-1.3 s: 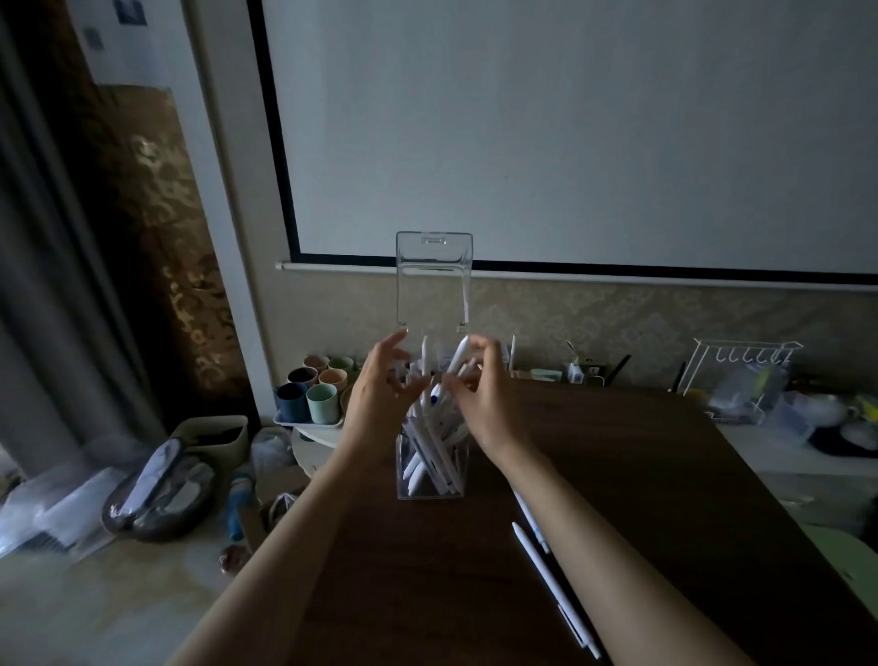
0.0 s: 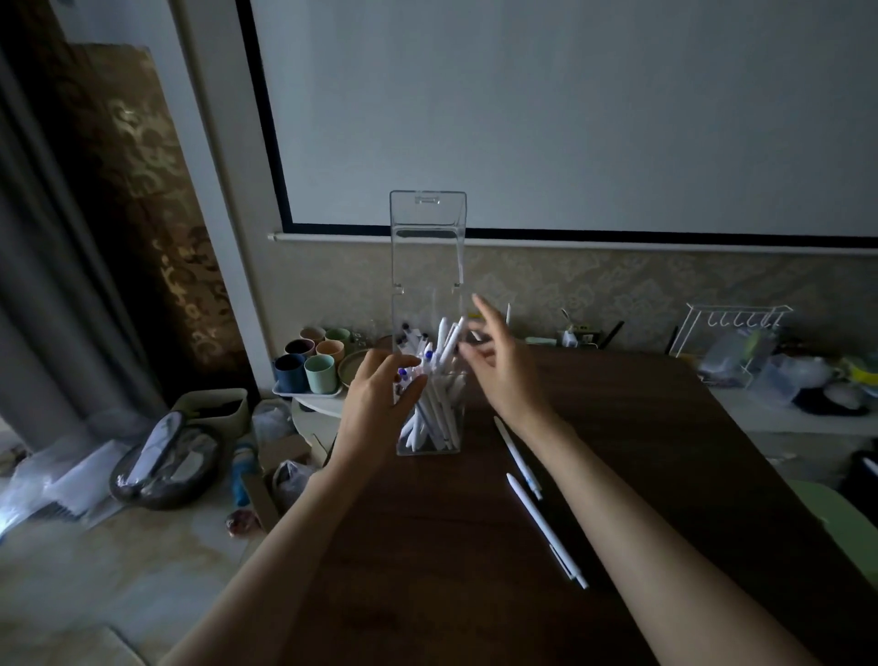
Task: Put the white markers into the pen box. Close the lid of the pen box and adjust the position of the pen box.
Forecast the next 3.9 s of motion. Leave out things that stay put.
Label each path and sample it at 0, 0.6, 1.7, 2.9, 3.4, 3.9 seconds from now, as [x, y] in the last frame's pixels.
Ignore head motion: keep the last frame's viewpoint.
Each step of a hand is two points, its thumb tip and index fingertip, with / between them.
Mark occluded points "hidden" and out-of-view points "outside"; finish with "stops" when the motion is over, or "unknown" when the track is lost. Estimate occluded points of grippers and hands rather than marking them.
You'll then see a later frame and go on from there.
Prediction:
white marker: [517, 457] [534, 456] [478, 329] hidden hidden hidden
white marker: [546, 530] [550, 531] [402, 341] hidden hidden hidden
left hand: [423, 378]/[418, 359] [535, 495]/[506, 500] [402, 329]/[383, 290] [413, 364]/[388, 333] [417, 400]/[396, 353] [406, 409]/[400, 364]
right hand: [462, 345]/[475, 292] [529, 454]/[535, 450] [469, 327]/[498, 286] [460, 341]/[455, 331] [470, 325]/[454, 297] [488, 275]/[459, 292]

